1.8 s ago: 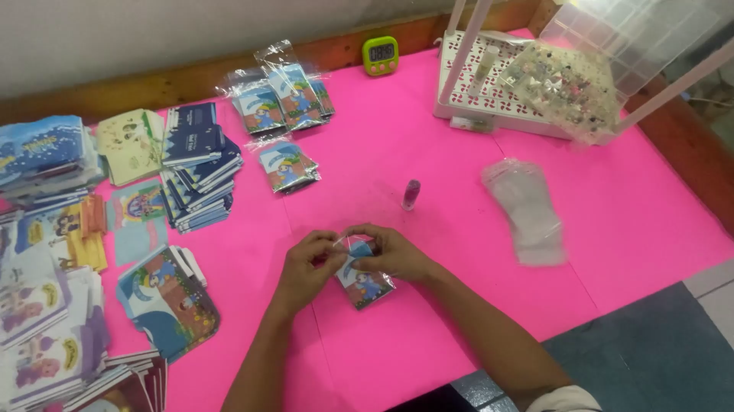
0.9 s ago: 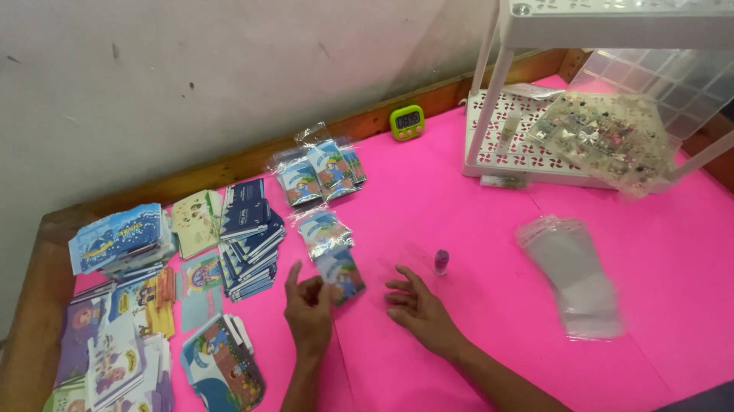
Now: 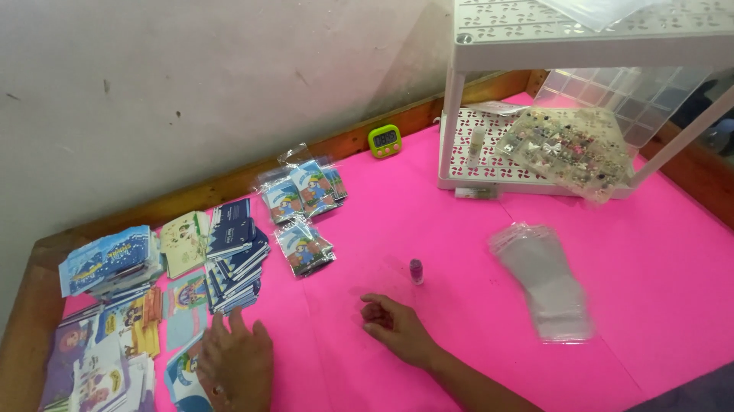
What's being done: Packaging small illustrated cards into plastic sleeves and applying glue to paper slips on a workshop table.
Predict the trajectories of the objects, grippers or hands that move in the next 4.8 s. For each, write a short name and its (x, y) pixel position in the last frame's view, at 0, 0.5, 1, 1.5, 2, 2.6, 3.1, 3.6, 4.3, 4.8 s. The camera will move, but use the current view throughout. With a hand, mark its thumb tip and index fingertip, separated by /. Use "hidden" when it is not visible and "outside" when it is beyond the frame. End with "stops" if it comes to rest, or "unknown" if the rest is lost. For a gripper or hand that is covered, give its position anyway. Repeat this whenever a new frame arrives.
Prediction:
illustrated paper envelope with white inside: (193, 375) (201, 372) (196, 369) (359, 333) (353, 332) (364, 341) (366, 345) (364, 350) stops
purple glue stick: (416, 271) (416, 271) (416, 271) (416, 271) (416, 271) (410, 268) (388, 294) (371, 313) (370, 309) (365, 321)
left hand: (258, 325)/(236, 311) (239, 369)/(214, 346) (210, 371)/(207, 361) (342, 326)/(336, 302) (331, 316)/(334, 313) (340, 324)/(348, 309) (344, 324)/(347, 319) (347, 326)/(341, 300) (356, 329)/(337, 298) (356, 329)/(337, 297)
right hand: (366, 326)/(360, 301) (364, 327)/(357, 312) (365, 329)/(358, 314) (380, 303)/(377, 294) (386, 300)/(384, 303) (407, 277)/(422, 258) (389, 298)/(395, 272) (369, 321)/(373, 303) (371, 319)/(373, 293) (361, 326)/(357, 311)

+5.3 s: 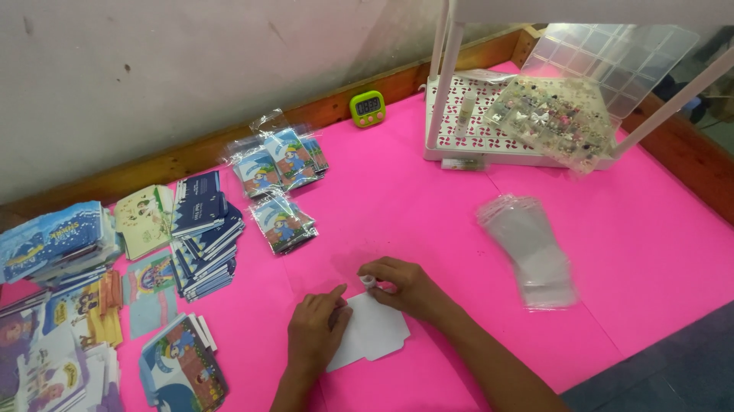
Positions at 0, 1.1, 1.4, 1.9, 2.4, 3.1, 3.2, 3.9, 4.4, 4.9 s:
purple glue stick: (369, 283) (384, 280) (392, 290) (401, 316) (392, 275) (390, 242) (390, 249) (381, 258) stops
left hand: (346, 310)/(344, 287) (347, 310)/(350, 296) (346, 310)/(349, 296) (346, 310)/(349, 295) (347, 310)/(350, 296) (346, 309)/(350, 296) (346, 309)/(350, 296) (346, 306)/(350, 301) (345, 301)/(345, 305) (353, 306)/(357, 299)
right hand: (371, 287)/(361, 276) (387, 290)/(381, 278) (396, 303)/(386, 293) (413, 332)/(397, 321) (400, 284)/(388, 264) (391, 253)/(400, 217) (384, 259)/(395, 222) (406, 257)/(409, 242) (374, 296)/(366, 298) (378, 300)/(363, 301)

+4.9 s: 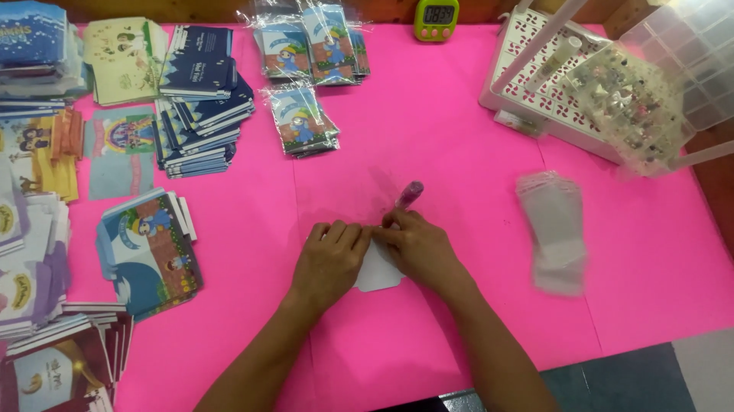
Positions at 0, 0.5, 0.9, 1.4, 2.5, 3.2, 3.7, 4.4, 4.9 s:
illustrated paper envelope with white inside: (367, 263) (368, 261) (367, 262) (365, 264) (364, 261) (352, 262) (379, 259) stops
left hand: (361, 237)/(366, 231) (359, 243)/(380, 227) (359, 243)/(379, 229) (361, 243)/(377, 232) (349, 248)/(354, 240) (328, 238)/(317, 208) (357, 252)/(368, 223) (366, 264)/(373, 237) (363, 282)/(370, 222)
right hand: (387, 239)/(371, 235) (418, 235)/(406, 217) (402, 242)/(394, 229) (393, 248)/(384, 232) (399, 275)/(386, 233) (400, 275)/(385, 233) (401, 274)/(384, 233) (398, 243)/(395, 225) (393, 263)/(391, 224)

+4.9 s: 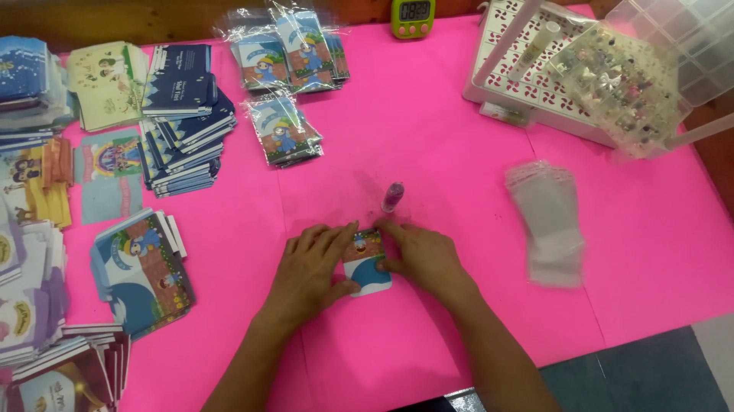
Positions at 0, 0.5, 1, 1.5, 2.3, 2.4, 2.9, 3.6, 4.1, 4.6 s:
illustrated paper envelope with white inside: (365, 262) (362, 276) (343, 237) (337, 233) (335, 236) (335, 236) (343, 241) (328, 230) (313, 218) (325, 226)
clear plastic sleeve: hidden hidden hidden (545, 221) (496, 217) (469, 223) (409, 261) (388, 275) (379, 274) (385, 280)
left hand: (354, 285)/(355, 225) (342, 257)/(337, 216) (330, 251)/(325, 211) (335, 247)/(340, 237) (331, 248)/(342, 241) (332, 246)/(342, 239) (336, 251)/(353, 246) (333, 246)/(337, 255) (309, 236)/(285, 198) (326, 237)/(329, 228)
right hand: (383, 265)/(379, 226) (374, 261)/(377, 239) (371, 249)/(366, 254) (513, 198)/(524, 174) (484, 191)/(483, 176) (457, 198)/(457, 181) (397, 248)/(397, 232) (366, 255)/(363, 247) (363, 259)/(363, 249) (361, 260)/(359, 251)

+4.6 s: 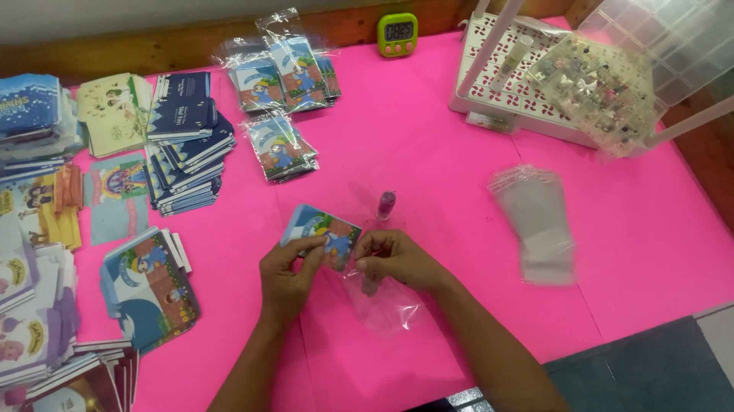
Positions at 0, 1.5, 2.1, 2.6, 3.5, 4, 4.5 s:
illustrated paper envelope with white inside: (321, 237) (303, 229) (307, 233) (308, 232) (304, 232) (318, 249) (319, 254)
clear plastic sleeve: (381, 286) (341, 294) (354, 284) (352, 294) (360, 287) (366, 284) (368, 289)
left hand: (323, 248)/(325, 238) (294, 249)/(320, 246) (323, 246)/(323, 255) (317, 248)/(323, 257) (302, 249)/(260, 213) (317, 254)/(296, 217) (315, 259)/(304, 221)
right hand: (357, 267)/(355, 260) (342, 267)/(340, 252) (346, 260)/(340, 244) (344, 251)/(341, 252) (343, 260)/(345, 266) (345, 260)/(350, 254) (345, 264)/(348, 250)

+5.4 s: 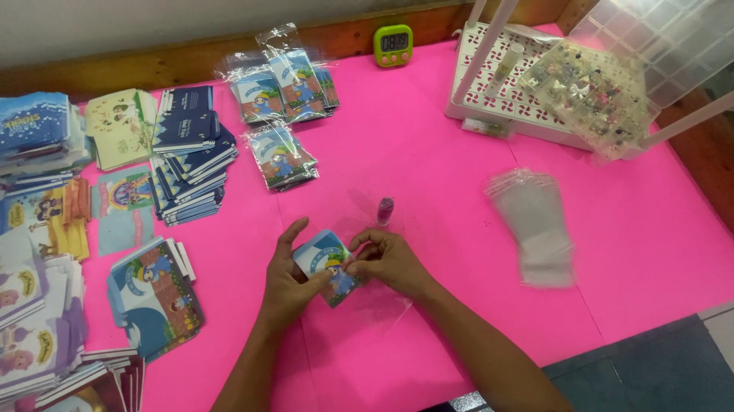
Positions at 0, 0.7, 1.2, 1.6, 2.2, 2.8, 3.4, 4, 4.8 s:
illustrated paper envelope with white inside: (328, 267) (331, 257) (320, 253) (319, 252) (333, 262) (354, 273) (364, 281) (360, 282) (367, 292)
left hand: (328, 277)/(303, 222) (317, 256)/(313, 229) (319, 261)/(290, 220) (319, 263)/(290, 221) (321, 261)/(317, 229) (328, 261)/(336, 245) (340, 269)/(334, 261) (338, 268)/(337, 254) (343, 274)/(346, 267)
right hand: (344, 272)/(346, 248) (349, 277)/(346, 230) (346, 281)/(340, 253) (347, 269)/(347, 241) (351, 262)/(354, 243) (347, 277)/(344, 252) (347, 272)/(346, 229) (354, 290)/(339, 255) (353, 291)/(336, 253)

